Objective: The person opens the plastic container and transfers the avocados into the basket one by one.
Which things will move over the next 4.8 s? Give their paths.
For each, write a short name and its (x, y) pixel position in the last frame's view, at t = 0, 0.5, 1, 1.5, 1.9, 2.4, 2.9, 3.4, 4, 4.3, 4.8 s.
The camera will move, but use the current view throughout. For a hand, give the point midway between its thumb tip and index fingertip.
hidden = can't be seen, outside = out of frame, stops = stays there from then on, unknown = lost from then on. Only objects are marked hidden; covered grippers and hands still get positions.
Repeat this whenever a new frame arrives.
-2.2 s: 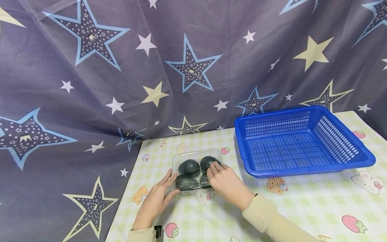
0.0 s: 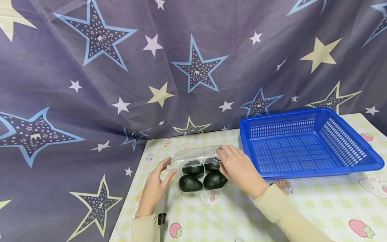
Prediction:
clear plastic clamshell container: (200, 169) (201, 168) (202, 166) (202, 164) stops
left hand: (170, 163) (167, 155) (167, 151) (167, 147) (167, 145) (169, 148) (172, 153) (171, 158) (171, 162) (170, 163) (172, 166)
right hand: (214, 156) (215, 144) (215, 139) (213, 136) (215, 135) (215, 138) (212, 142) (212, 149) (207, 170) unknown

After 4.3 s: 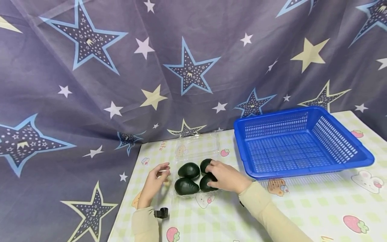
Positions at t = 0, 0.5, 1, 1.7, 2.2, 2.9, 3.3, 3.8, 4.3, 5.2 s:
dark green avocado: (210, 183) (209, 183) (206, 183) (206, 183) (208, 179) (221, 168) (233, 162) (244, 158) (255, 157) (262, 161)
left hand: (165, 166) (167, 169) (168, 173) stops

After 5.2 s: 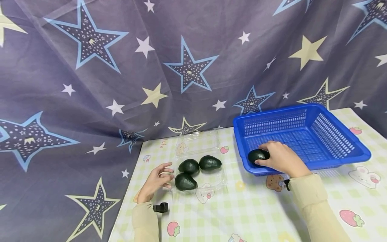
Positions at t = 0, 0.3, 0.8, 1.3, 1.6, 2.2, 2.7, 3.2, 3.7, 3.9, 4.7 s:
right hand: (250, 154) (250, 156) (253, 157) (248, 153) (242, 151) (228, 148) (215, 152) (203, 157) (197, 161) (197, 163) (198, 167)

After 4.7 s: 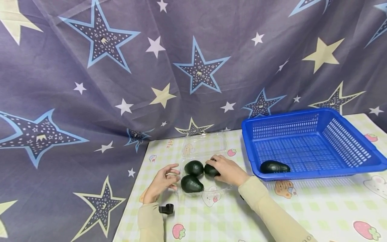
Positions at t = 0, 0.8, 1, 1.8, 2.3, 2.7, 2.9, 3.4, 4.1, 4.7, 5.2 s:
dark green avocado: (213, 169) (221, 162) (223, 159) (238, 151) (246, 147) (256, 145) (260, 146) (263, 149) (263, 155) (263, 155) (271, 154)
right hand: (206, 170) (212, 163) (215, 160) (229, 151) (237, 147) (247, 144) (251, 145) (254, 149) (253, 152) (251, 151) (239, 147)

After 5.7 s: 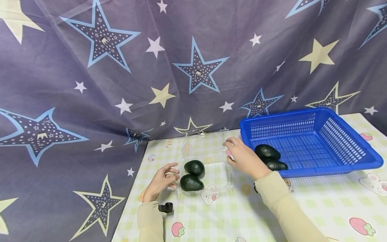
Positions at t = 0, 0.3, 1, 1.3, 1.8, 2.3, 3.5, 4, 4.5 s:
dark green avocado: (192, 182) (192, 182) (192, 182) (192, 182) (191, 182) (190, 182) (194, 177) (199, 172) (206, 167)
right hand: (220, 150) (209, 157) (192, 173) (188, 176) (183, 181) (183, 180) (186, 175) (190, 170) (198, 165)

